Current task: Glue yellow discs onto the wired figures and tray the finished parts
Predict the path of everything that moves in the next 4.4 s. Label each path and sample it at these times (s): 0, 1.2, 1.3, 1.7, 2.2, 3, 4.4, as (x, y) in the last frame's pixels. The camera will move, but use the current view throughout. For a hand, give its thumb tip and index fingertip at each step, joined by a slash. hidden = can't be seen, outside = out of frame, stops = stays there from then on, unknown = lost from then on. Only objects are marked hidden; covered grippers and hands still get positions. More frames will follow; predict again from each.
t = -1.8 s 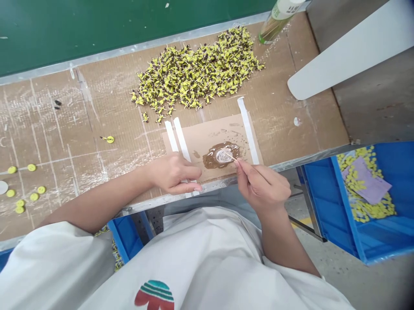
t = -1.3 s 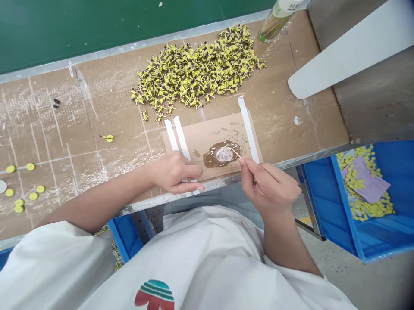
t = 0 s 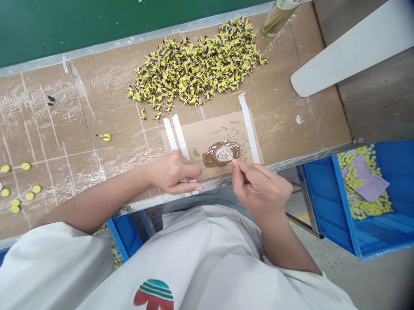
wooden toothpick: (232, 158) (238, 151) (237, 153) (236, 156) (235, 155) (235, 154) (230, 155)
right hand: (238, 165)/(235, 167) (248, 161)/(246, 164) (247, 163)/(245, 165) (247, 164)/(245, 168) (244, 164)/(242, 167) (242, 161)/(241, 163) (236, 158)/(235, 157)

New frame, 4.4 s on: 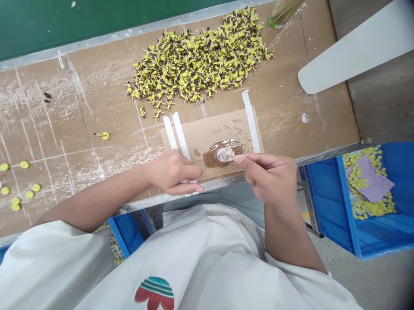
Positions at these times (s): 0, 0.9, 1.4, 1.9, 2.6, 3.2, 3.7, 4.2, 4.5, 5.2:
wooden toothpick: (232, 155) (229, 163) (234, 158) (232, 158) (234, 160) (234, 154) (236, 154) (240, 149) (237, 151) (238, 154)
right hand: (238, 159)/(237, 158) (238, 168)/(237, 167) (240, 165)/(239, 163) (239, 165)/(236, 163) (242, 168)/(240, 167) (241, 162)/(237, 167) (245, 162)/(244, 172) (252, 156)/(249, 154) (249, 159)/(243, 159) (248, 161)/(241, 162)

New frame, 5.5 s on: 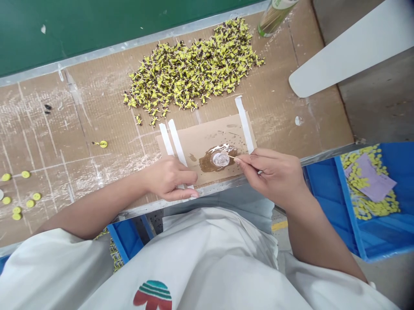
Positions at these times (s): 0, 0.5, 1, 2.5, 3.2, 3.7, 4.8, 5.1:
wooden toothpick: (232, 157) (237, 155) (234, 160) (233, 155) (230, 148) (244, 148) (242, 134) (241, 135)
right hand: (243, 163)/(240, 167) (249, 163)/(245, 164) (244, 167)/(239, 168) (244, 158)/(247, 170) (237, 150)/(236, 153) (253, 150)/(250, 152) (253, 139)/(250, 143) (251, 140)/(248, 141)

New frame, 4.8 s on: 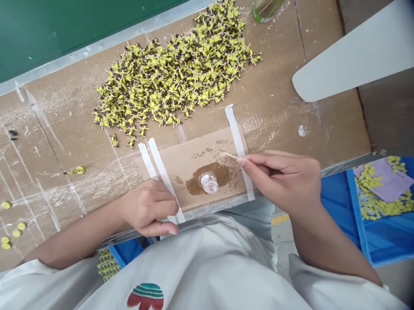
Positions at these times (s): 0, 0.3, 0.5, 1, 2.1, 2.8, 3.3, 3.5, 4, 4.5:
wooden toothpick: (232, 156) (231, 156) (231, 160) (227, 164) stops
white glue bottle with blue nozzle: (365, 52) (365, 52) (365, 52) (365, 52) (407, 12) hidden hidden hidden outside (348, 223)
handful of yellow discs: hidden hidden hidden (127, 191) (104, 202) hidden hidden hidden hidden hidden
left hand: (175, 232)/(168, 222) (176, 231)/(169, 222) (176, 230)/(169, 222) (116, 178)/(139, 197) (101, 183)/(125, 184) unknown
right hand: (243, 164)/(241, 167) (241, 164)/(238, 165) (238, 167)/(236, 164) (246, 175)/(249, 159) (302, 65)/(349, 43) (257, 221)/(279, 178) unknown

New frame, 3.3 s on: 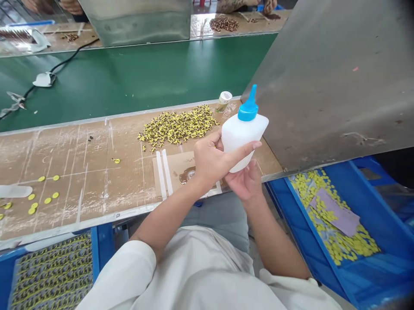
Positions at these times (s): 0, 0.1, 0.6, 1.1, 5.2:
white glue bottle with blue nozzle: (242, 138) (251, 140) (254, 156) (243, 167) hidden
left hand: (265, 146)/(240, 143) (275, 143)/(251, 142) (268, 160)/(257, 166) (246, 177)/(241, 185) (210, 169)/(224, 161)
right hand: (251, 158)/(238, 145) (261, 161)/(243, 145) (276, 162)/(259, 152) (261, 167)/(251, 159) unknown

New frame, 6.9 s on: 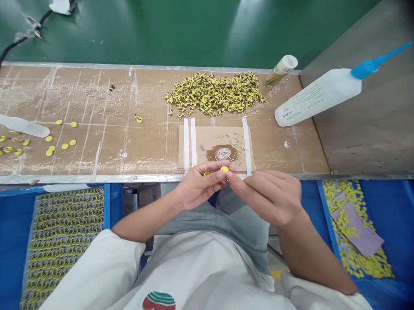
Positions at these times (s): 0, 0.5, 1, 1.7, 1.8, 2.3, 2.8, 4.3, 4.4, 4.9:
handful of yellow discs: (206, 174) (186, 125) (184, 130) (183, 127) (183, 130) (183, 132) stops
single yellow disc: (224, 170) (201, 108) (199, 118) (197, 117) (197, 119) (199, 118) (201, 120) stops
small yellow and black wired figure: hidden hidden hidden (248, 109) (251, 110) (274, 129) (254, 141) (230, 152) (229, 152) (233, 152)
left hand: (224, 172)/(227, 163) (197, 108)/(201, 100) (197, 119)/(199, 112) (196, 120)/(197, 112) (195, 121)/(197, 113) (192, 119)/(197, 110) stops
right hand: (237, 186)/(225, 183) (239, 112)/(243, 110) (244, 116)/(244, 113) (247, 110)/(248, 108) (250, 111)/(252, 109) (268, 132)/(270, 123) (257, 141)/(255, 139) (233, 152)/(231, 151) (232, 152)/(231, 152) (237, 152)/(236, 148)

